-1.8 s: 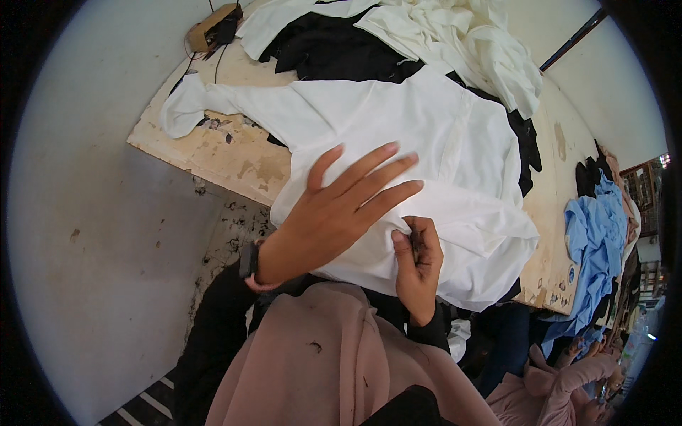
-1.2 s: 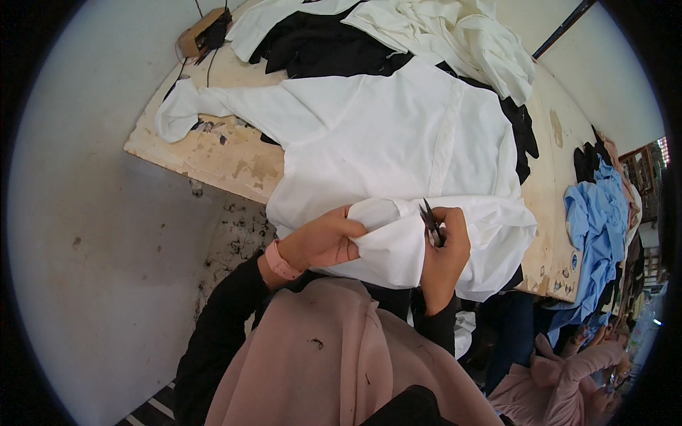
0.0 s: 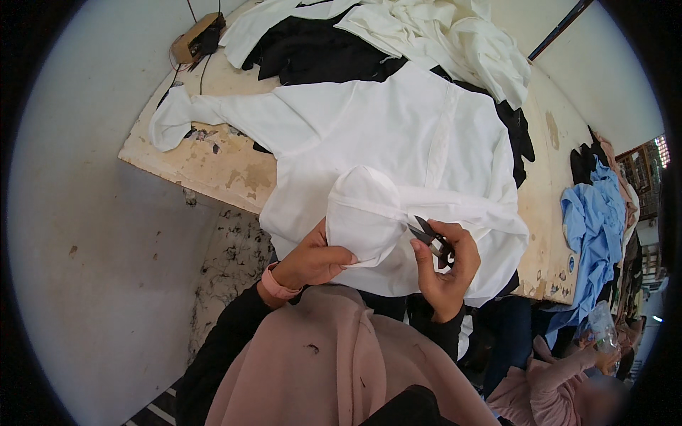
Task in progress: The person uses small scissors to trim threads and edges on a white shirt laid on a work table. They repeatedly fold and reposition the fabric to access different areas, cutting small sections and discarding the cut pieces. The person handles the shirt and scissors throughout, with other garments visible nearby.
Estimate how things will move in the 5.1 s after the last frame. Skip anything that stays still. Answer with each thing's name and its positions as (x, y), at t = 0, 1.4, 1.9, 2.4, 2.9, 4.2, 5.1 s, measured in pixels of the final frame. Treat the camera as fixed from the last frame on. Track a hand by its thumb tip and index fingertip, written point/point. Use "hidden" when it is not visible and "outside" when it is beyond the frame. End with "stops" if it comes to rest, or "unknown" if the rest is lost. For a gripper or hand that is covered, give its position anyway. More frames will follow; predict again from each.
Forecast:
white button-up shirt: (390, 174) (385, 175) (385, 175) (384, 175) (385, 177) (374, 199) (373, 191)
small black thread scissors: (432, 240) (390, 251) (399, 250) (404, 225) (410, 271) (483, 258) (409, 230)
left hand: (350, 257)/(364, 205) (371, 259)/(385, 215) (364, 257)/(385, 209) (363, 254)/(376, 201) (364, 247)/(373, 197) (274, 189)/(259, 165) (372, 217)/(369, 210)
right hand: (412, 240)/(429, 226) (388, 248)/(376, 233) (391, 250)/(379, 226) (382, 230)/(399, 209) (382, 266)/(386, 266) (468, 251)/(479, 238) (394, 228)/(411, 231)

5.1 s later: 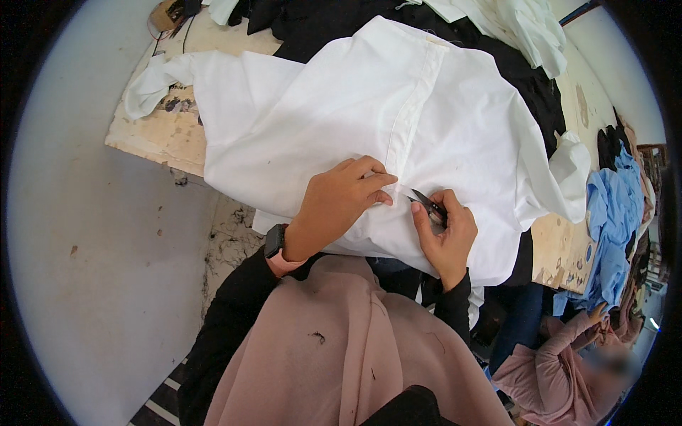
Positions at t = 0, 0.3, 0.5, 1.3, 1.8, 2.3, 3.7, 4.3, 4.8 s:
white button-up shirt: (390, 160) (388, 159) (390, 159) (386, 160) (386, 160) (384, 167) (390, 172) (386, 175) (382, 174)
small black thread scissors: (429, 207) (428, 208) (425, 212) (411, 210) (399, 208) (416, 215) (430, 212) (433, 204) (421, 205)
left hand: (388, 191)/(385, 183) (381, 188)/(378, 182) (387, 191)/(385, 183) (376, 192)/(370, 185) (375, 183)/(369, 180) (369, 189)/(357, 184) (389, 168)/(416, 161) (340, 242)/(335, 233) (379, 213)/(367, 193)
right hand: (413, 204)/(432, 207) (414, 205)/(431, 210) (411, 208)/(426, 214) (396, 204)/(415, 209) (385, 203)/(406, 207) (402, 213)/(412, 219) (438, 210)/(418, 221) (446, 196)/(420, 210) (425, 201)/(415, 216)

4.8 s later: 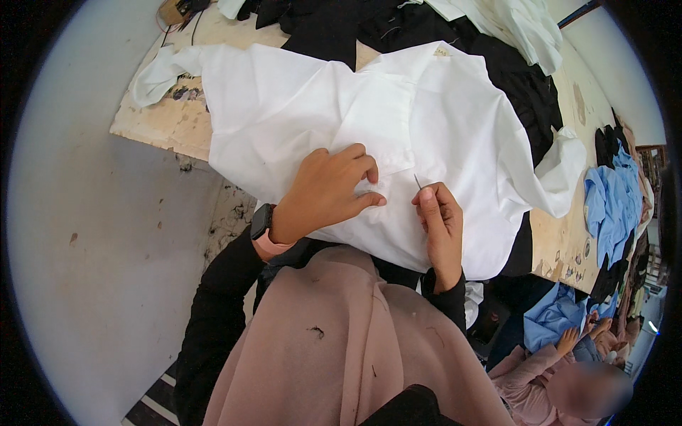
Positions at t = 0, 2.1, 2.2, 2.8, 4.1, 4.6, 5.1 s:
small black thread scissors: (421, 192) (395, 202) (396, 202) (408, 204) (392, 207) (394, 204) (403, 148)
left hand: (380, 200)/(369, 181) (367, 178)/(364, 178) (367, 177)/(364, 178) (253, 199)/(247, 180) (360, 188)/(360, 178) (308, 151)/(308, 155) (337, 195)/(348, 186)
right hand: (425, 186)/(416, 203) (387, 198)/(403, 203) (388, 199)/(404, 204) (388, 199)/(404, 200) (385, 206)/(403, 210) (386, 203)/(404, 201) (410, 149)/(404, 128)

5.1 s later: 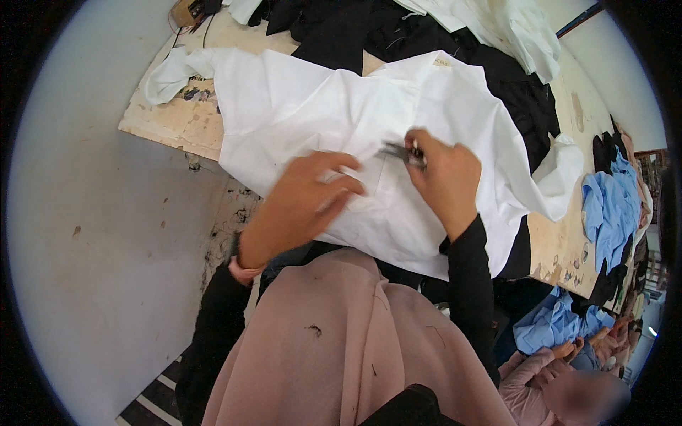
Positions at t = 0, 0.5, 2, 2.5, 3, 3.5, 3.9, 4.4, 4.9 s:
white button-up shirt: (382, 168) (391, 164) (393, 162) (394, 157) (396, 156) (395, 149) stops
small black thread scissors: (405, 153) (427, 179) (423, 144) (422, 125) (427, 123) (436, 91) (424, 99) (439, 83) (425, 84)
left hand: (342, 197)/(353, 187) (382, 156)/(392, 149) (402, 127)/(394, 124) (399, 118)/(394, 110) (396, 104)/(391, 101) (415, 84)/(406, 84) (414, 74)/(404, 79) (411, 73)/(408, 72) (409, 66)/(404, 66)
right hand: (412, 154)/(407, 134) (408, 173)/(426, 171) (409, 139)/(426, 143) (414, 126)/(431, 127) (415, 119)/(432, 121) (426, 87)/(436, 92) (415, 97)/(428, 98) (433, 83)/(443, 90) (420, 85)/(430, 86)

